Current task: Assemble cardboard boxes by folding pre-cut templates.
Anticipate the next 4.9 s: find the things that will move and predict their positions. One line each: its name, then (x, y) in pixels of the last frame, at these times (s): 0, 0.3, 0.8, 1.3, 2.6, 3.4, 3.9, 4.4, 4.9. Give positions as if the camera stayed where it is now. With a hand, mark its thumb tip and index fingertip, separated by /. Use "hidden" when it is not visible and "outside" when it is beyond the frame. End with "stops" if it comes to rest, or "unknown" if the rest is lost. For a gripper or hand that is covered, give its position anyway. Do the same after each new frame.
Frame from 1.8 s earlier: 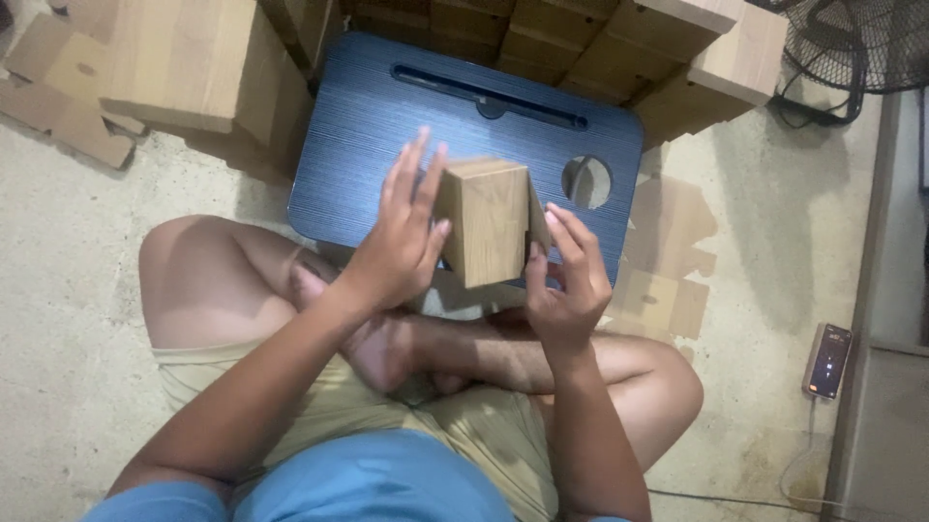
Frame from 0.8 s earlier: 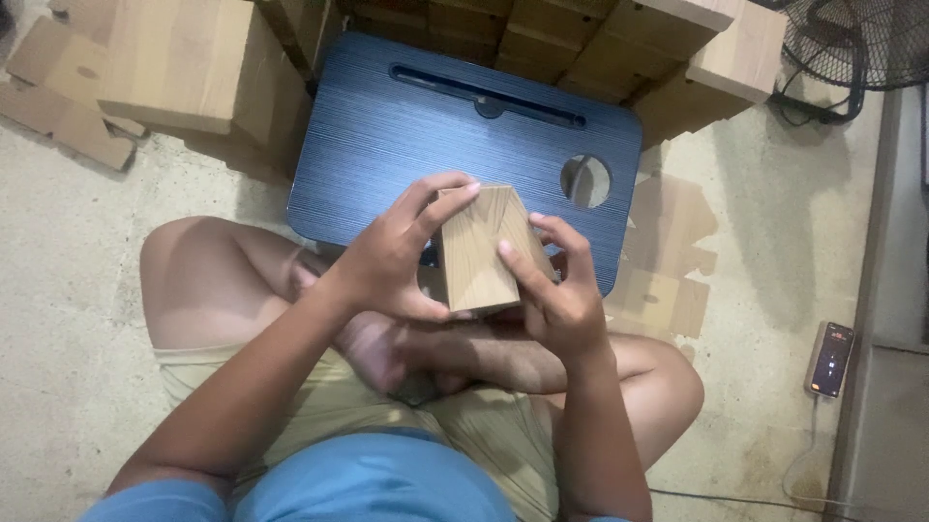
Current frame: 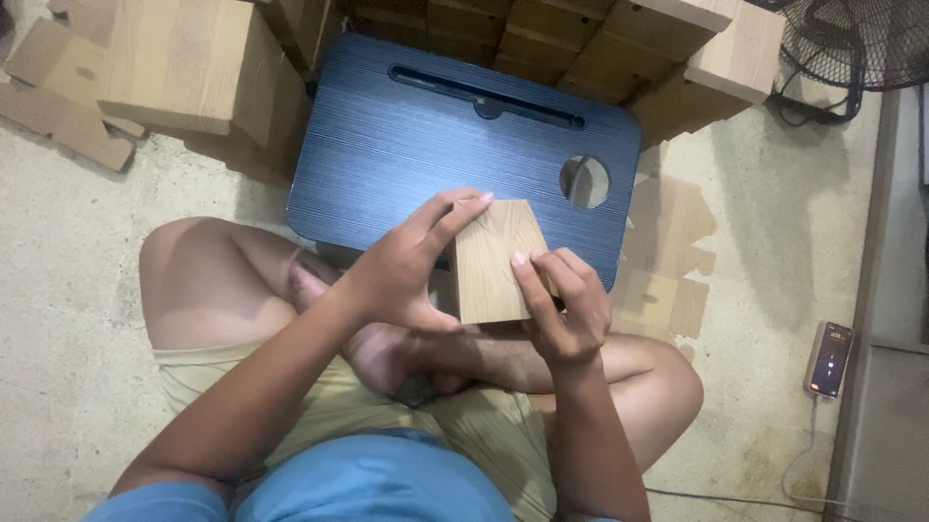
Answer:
folded brown cardboard box: (496, 261) (497, 260) (495, 263) (516, 223) (792, 24) stops
die-cut cardboard box template, white inside: (662, 261) (662, 261) (662, 261) (662, 261) (662, 261) (662, 261) (644, 270) stops
left hand: (476, 334)/(489, 196) (478, 332)/(489, 193) (482, 337)/(494, 198) (501, 303)/(473, 153) (479, 215)/(466, 170) (459, 229)/(455, 186) stops
right hand: (487, 297)/(515, 262) (506, 273)/(505, 264) (546, 312)/(535, 200) (536, 278)/(556, 211) (742, 164)/(799, 154) (663, 282)/(719, 288) (691, 294)/(701, 297) (695, 296)/(701, 293) (694, 299)/(713, 295)

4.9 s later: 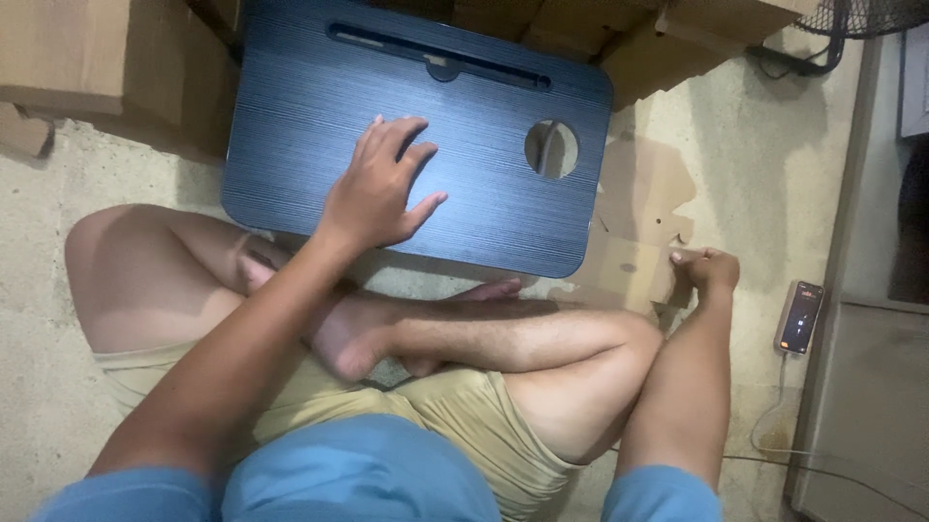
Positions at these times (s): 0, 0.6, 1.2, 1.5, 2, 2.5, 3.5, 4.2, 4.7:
die-cut cardboard box template, white inside: (639, 232) (762, 178) (412, 174) (443, 172) (444, 167) (433, 169) (432, 166) (499, 184) (441, 185)
left hand: (441, 195)/(434, 149) (450, 183)/(444, 159) (471, 223)/(470, 176) (485, 221)/(470, 162) (494, 227)/(489, 156) (487, 208)/(501, 154) (489, 206)/(502, 155) (411, 224)/(419, 191) (371, 131)/(361, 90)
right hand: (679, 257)/(697, 252) (726, 249)/(733, 262) (455, 251)/(449, 229) (535, 199)/(574, 159) (561, 185)/(614, 134) (470, 224)/(503, 165) (464, 255)/(516, 185) (629, 200)/(642, 185) (433, 262)/(462, 196)

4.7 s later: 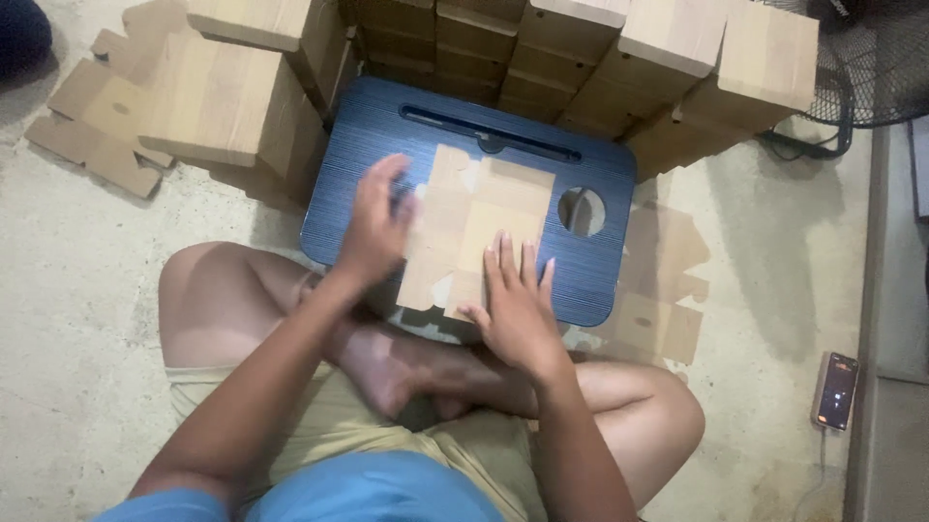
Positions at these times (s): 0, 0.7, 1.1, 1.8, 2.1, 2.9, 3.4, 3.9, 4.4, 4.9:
die-cut cardboard box template, white inside: (473, 236) (474, 230) (473, 229) (472, 220) (479, 233) (475, 225) (480, 227) (505, 224) stops
left hand: (418, 192)/(411, 161) (477, 265)/(483, 215) (477, 264)/(468, 213) (479, 261)/(457, 198) (557, 269)/(552, 229) (419, 214)/(374, 169) (388, 163)/(426, 176) (490, 254)/(485, 209) (493, 253)/(460, 196) (511, 315)/(485, 216)
right hand: (458, 306)/(487, 250) (465, 277)/(510, 231) (467, 275)/(508, 224) (480, 251)/(529, 213) (545, 228)/(538, 214) (531, 255)/(530, 224) (527, 257)/(528, 227) (531, 255)/(514, 225) (537, 263)/(509, 226) (526, 255)/(559, 202)

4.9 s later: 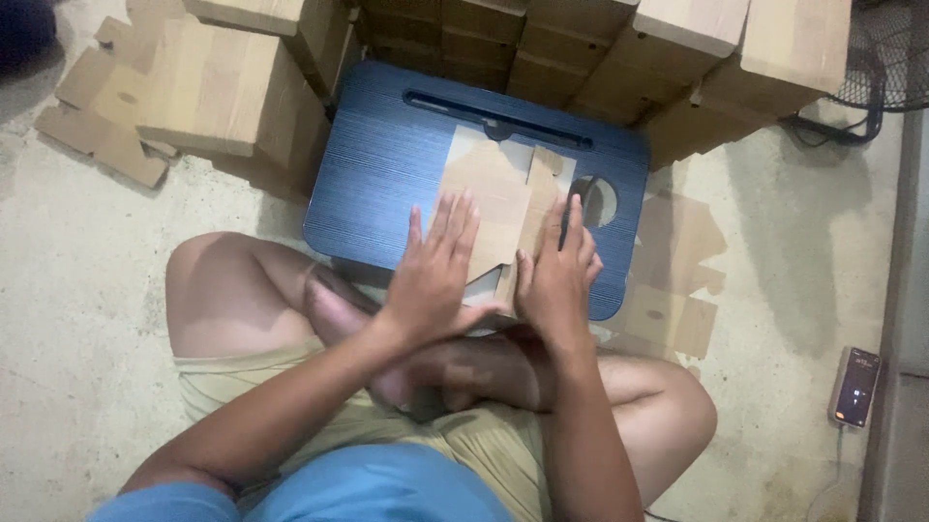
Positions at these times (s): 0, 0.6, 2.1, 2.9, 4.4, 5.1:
die-cut cardboard box template, white inside: (496, 218) (475, 212) (428, 219) (427, 218) (452, 232) (465, 232)
left hand: (508, 313)/(480, 212) (411, 223)/(423, 175) (508, 251)/(531, 225) (520, 269)/(532, 228) (490, 263)/(469, 179) (468, 242)/(493, 213)
right hand: (524, 252)/(558, 197) (526, 257)/(539, 214) (541, 280)/(540, 261) (545, 222)/(554, 198) (518, 217)/(529, 192) (470, 363)/(465, 259)

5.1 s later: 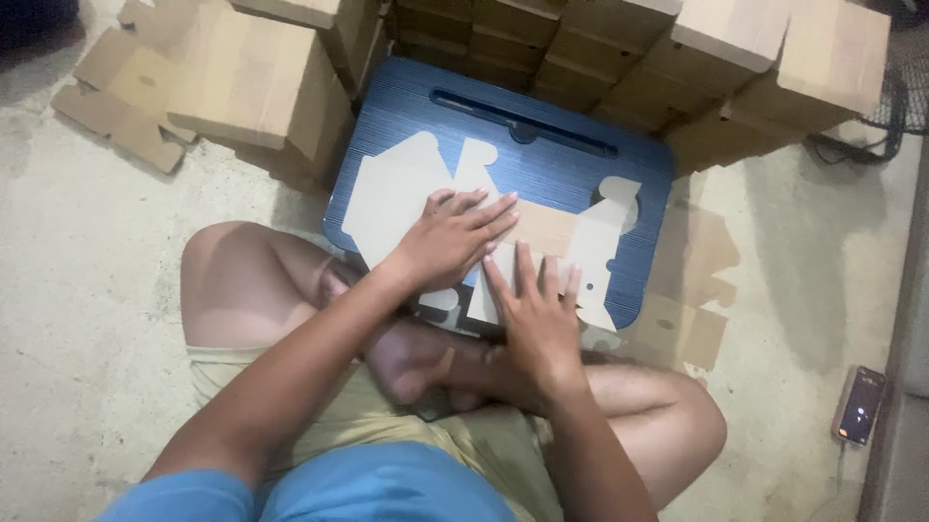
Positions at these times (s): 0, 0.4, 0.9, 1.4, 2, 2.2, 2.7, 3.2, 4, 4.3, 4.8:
die-cut cardboard box template, white inside: (489, 232) (485, 233) (490, 231) (510, 237) (512, 239) (513, 247) (519, 246) (518, 238) (512, 233) (511, 239) (514, 242)
left hand: (493, 242)/(518, 214) (506, 258)/(511, 217) (451, 244)/(462, 213) (470, 249)/(478, 222) (473, 242)/(492, 201) (473, 245)/(491, 208) (451, 236)/(486, 210) (422, 217)/(426, 197) (429, 214)/(435, 165) (428, 214)/(437, 194) (413, 204)/(440, 195)
right hand: (488, 364)/(488, 259) (533, 276)/(546, 209) (545, 273)/(569, 204) (496, 210)/(528, 163) (501, 241)/(498, 219) (481, 268)/(485, 237) (485, 262)/(499, 231) (478, 260)/(491, 198) (490, 211)/(480, 175) (493, 223)/(469, 207) (424, 307)/(428, 248)

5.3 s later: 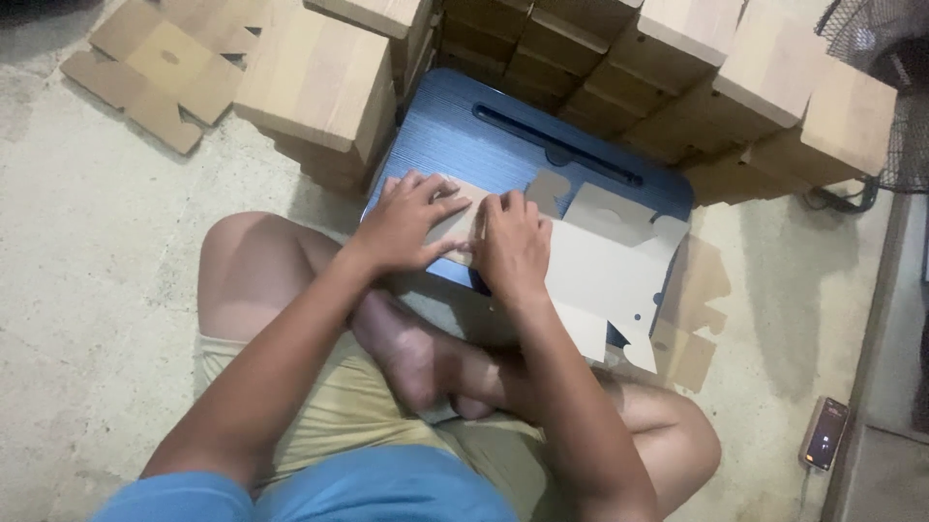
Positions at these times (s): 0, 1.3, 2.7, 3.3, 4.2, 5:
die-cut cardboard box template, white inside: (543, 261) (539, 223) (514, 211) (512, 208) (518, 200) (569, 194)
left hand: (454, 242)/(468, 207) (560, 277)/(561, 275) (531, 253)/(530, 261) (526, 257)/(525, 264) (524, 247)/(519, 248) (511, 228)/(518, 209)
right hand: (476, 251)/(488, 215) (627, 307)/(625, 299) (582, 272)/(585, 277) (567, 276)/(570, 283) (557, 274)/(560, 272) (532, 270)/(535, 257)

